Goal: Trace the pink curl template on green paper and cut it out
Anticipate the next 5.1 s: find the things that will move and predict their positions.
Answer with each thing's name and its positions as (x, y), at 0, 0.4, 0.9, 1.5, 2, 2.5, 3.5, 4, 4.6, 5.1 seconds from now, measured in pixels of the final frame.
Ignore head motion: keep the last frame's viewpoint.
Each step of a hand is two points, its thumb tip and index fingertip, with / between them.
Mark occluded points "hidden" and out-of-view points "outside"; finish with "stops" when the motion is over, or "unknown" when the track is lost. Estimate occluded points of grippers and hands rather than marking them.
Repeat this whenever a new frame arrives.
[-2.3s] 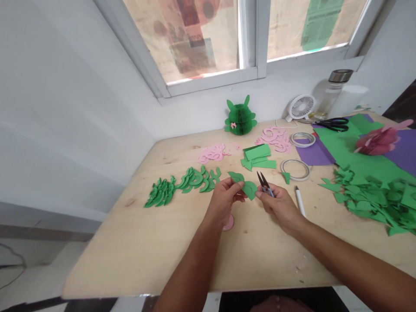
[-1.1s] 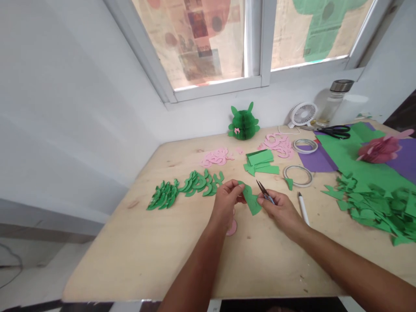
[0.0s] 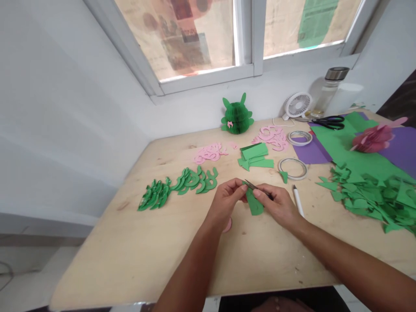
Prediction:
green paper curl cutout: (253, 198) (253, 199) (254, 199) (253, 199) (250, 194) (259, 190) (254, 186) (242, 177) stops
small thread snips: (256, 189) (257, 189) (257, 189) (257, 186) (262, 187) (274, 175) (267, 178) (264, 186) (257, 191) (257, 190)
left hand: (250, 187)/(248, 192) (251, 188)/(250, 194) (251, 188)/(250, 194) (250, 187)/(248, 194) (245, 183)/(242, 189) (252, 192)/(248, 195) (251, 189)/(251, 193) (241, 180)/(239, 184) stops
right hand: (253, 192)/(245, 195) (254, 192)/(246, 198) (254, 192)/(246, 197) (256, 187)/(252, 197) (251, 194)/(257, 196) (262, 181)/(266, 183) (257, 186)/(265, 187) (261, 179)/(258, 190) (254, 185)/(254, 198) (254, 184)/(255, 198)

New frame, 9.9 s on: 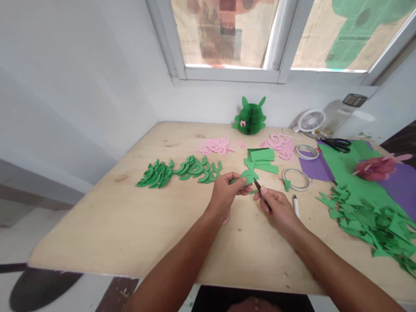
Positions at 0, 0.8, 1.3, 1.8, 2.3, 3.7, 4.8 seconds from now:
green paper curl cutout: (248, 176) (250, 178) (249, 178) (249, 178) (249, 179) (246, 182) (245, 184)
left hand: (250, 179)/(246, 183) (251, 181)/(248, 185) (251, 181)/(247, 186) (250, 181)/(247, 186) (250, 183)/(245, 186) (248, 185)/(242, 189) (247, 188)/(242, 191)

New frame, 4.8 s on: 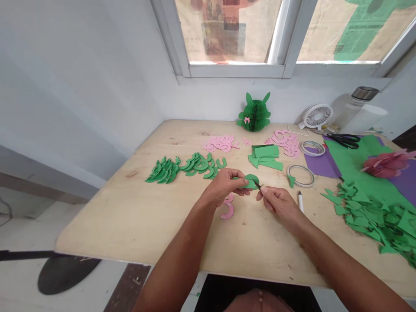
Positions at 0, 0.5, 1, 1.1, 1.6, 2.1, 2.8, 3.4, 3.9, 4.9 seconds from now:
green paper curl cutout: (250, 179) (252, 176) (250, 175) (250, 174) (256, 184) (262, 178) (257, 176) (251, 171) (248, 169) (253, 173)
small thread snips: (261, 190) (263, 187) (262, 187) (261, 189) (278, 181) (286, 178) (279, 182) (276, 187) (264, 192) (266, 193)
left hand: (251, 183)/(246, 186) (254, 185)/(249, 184) (252, 182)/(247, 181) (251, 181)/(245, 180) (256, 189)/(253, 188) (265, 186)/(258, 185) (262, 182)/(252, 186) (254, 176)/(248, 181) (252, 174)/(245, 180) (256, 178)/(249, 183)
right hand: (261, 187)/(259, 202) (263, 185)/(260, 200) (263, 186)/(259, 200) (262, 187)/(258, 200) (267, 183)/(267, 187) (274, 178)/(276, 183) (267, 183)/(267, 187) (278, 178)/(267, 190) (265, 183)/(258, 199) (266, 182)/(258, 198)

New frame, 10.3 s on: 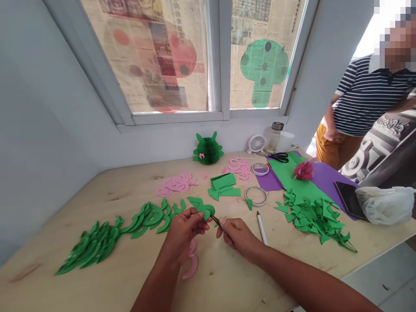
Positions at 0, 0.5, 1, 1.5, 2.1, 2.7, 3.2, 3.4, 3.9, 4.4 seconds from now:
green paper curl cutout: (203, 208) (216, 214) (219, 214) (219, 212) (211, 207) (209, 205) (206, 205) (208, 206) (211, 206) (212, 207)
small thread snips: (220, 224) (232, 210) (234, 210) (234, 211) (229, 209) (226, 211) (221, 220) stops
left hand: (207, 214)/(199, 219) (217, 222)/(211, 224) (220, 221)/(217, 224) (219, 220)/(217, 223) (212, 215)/(208, 217) (209, 212)/(207, 216) (208, 210)/(206, 214) (209, 212)/(207, 215) (212, 215)/(210, 218) (213, 215)/(211, 218)
right hand: (219, 217)/(218, 238) (223, 216)/(226, 221) (223, 217)/(227, 221) (223, 218)/(226, 223) (230, 208)/(223, 222) (227, 212)/(221, 226) (222, 217)/(218, 234) stops

